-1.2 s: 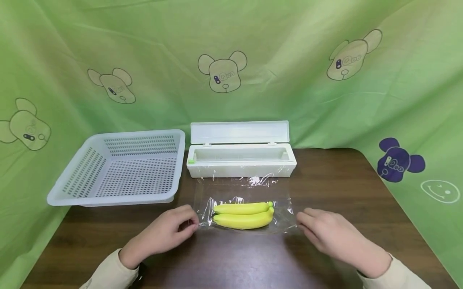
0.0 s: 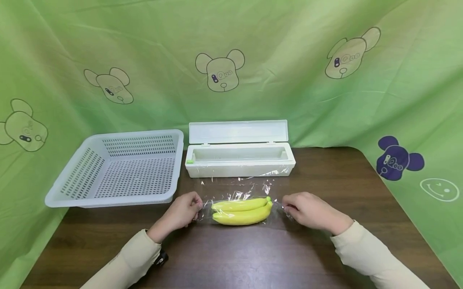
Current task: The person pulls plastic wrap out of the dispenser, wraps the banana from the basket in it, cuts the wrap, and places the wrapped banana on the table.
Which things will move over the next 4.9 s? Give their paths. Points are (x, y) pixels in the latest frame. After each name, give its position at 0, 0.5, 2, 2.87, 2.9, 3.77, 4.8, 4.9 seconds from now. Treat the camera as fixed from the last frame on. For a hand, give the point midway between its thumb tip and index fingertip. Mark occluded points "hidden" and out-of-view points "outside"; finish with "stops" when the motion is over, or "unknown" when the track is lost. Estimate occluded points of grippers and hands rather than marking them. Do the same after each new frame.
yellow banana bunch: (242, 213) (242, 213) (241, 213) (241, 209) (241, 208) (236, 189) (237, 185) (237, 185)
clear plastic wrap sheet: (242, 203) (240, 205) (236, 210) (240, 203) (239, 203) (235, 187) (242, 185) (242, 185)
left hand: (214, 205) (213, 205) (231, 210) (230, 198) (230, 197) (226, 182) (204, 163) (204, 163)
right hand: (300, 210) (300, 211) (287, 200) (279, 196) (279, 196) (277, 182) (295, 165) (301, 161)

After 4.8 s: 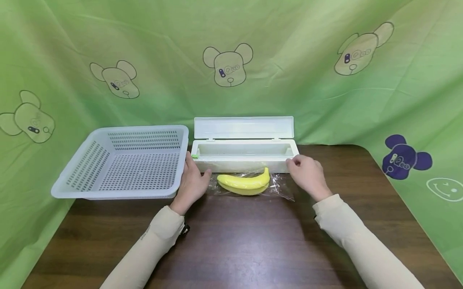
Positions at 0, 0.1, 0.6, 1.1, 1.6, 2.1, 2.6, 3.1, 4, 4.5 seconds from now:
white plastic wrap dispenser: (245, 149) (245, 149) (246, 149) (255, 151) stops
small green slide cutter: (195, 156) (195, 156) (195, 156) (195, 156) (195, 156) (195, 156) (195, 156) (195, 156) (204, 154) (207, 157)
left hand: (209, 159) (209, 159) (210, 161) (216, 162) (223, 152) stops
right hand: (301, 163) (307, 159) (310, 157) (319, 160) (322, 159) (321, 152) (245, 153) (220, 156) (222, 155) (224, 156)

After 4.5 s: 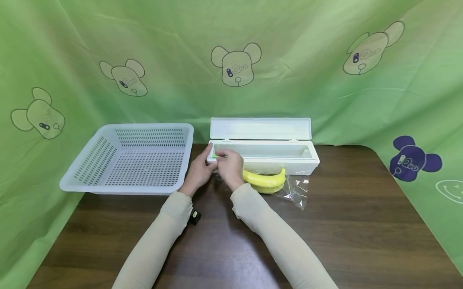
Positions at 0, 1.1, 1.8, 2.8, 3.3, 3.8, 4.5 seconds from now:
small green slide cutter: (216, 157) (220, 158) (224, 158) (224, 158) (234, 158) (241, 158) (250, 158)
right hand: (229, 155) (235, 158) (241, 158) (235, 157) (242, 158) (249, 158) (258, 159)

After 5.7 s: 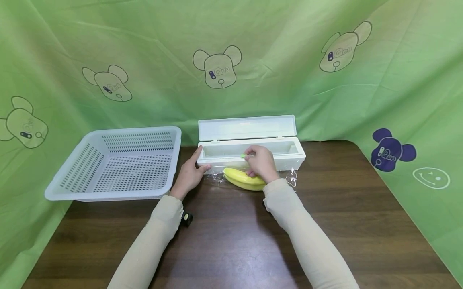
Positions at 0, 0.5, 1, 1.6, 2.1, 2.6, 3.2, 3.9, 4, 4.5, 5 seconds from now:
small green slide cutter: (245, 156) (247, 155) (250, 155) (254, 155) (256, 155) (260, 155) (266, 155) (275, 154) (276, 154) (278, 154) (287, 154)
right hand: (257, 157) (260, 156) (262, 157) (267, 156) (269, 156) (274, 155) (280, 155) (288, 155) (290, 155) (293, 155) (301, 154)

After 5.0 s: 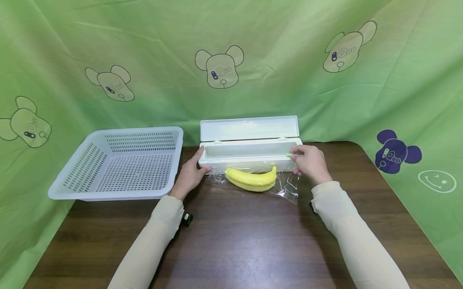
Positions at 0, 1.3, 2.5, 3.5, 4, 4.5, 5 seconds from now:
small green slide cutter: (289, 155) (296, 154) (302, 154) stops
left hand: (219, 156) (219, 156) (219, 157) (211, 161) (216, 158) (222, 164) (216, 169)
right hand: (304, 155) (310, 154) (321, 161) (306, 162) stops

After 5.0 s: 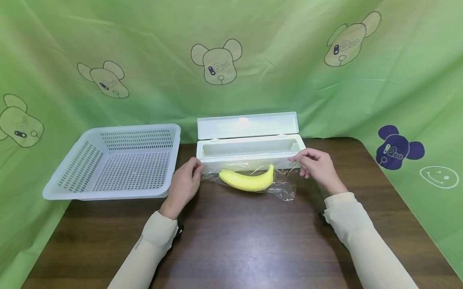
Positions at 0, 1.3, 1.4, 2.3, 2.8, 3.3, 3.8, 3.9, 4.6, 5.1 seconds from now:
yellow banana bunch: (247, 180) (245, 192) (245, 192) (247, 195) (243, 193) (242, 192) (244, 193) (245, 193) (244, 191) (244, 189)
clear plastic wrap sheet: (251, 178) (248, 191) (248, 191) (249, 195) (245, 192) (244, 191) (245, 193) (245, 194) (244, 191) (244, 190)
left hand: (214, 167) (210, 205) (211, 205) (213, 214) (215, 206) (214, 210) (221, 200) (227, 198) (234, 191) (236, 188)
right hand: (308, 159) (324, 178) (321, 173) (307, 181) (296, 178) (300, 176) (303, 169) (288, 171) (277, 188) (276, 189)

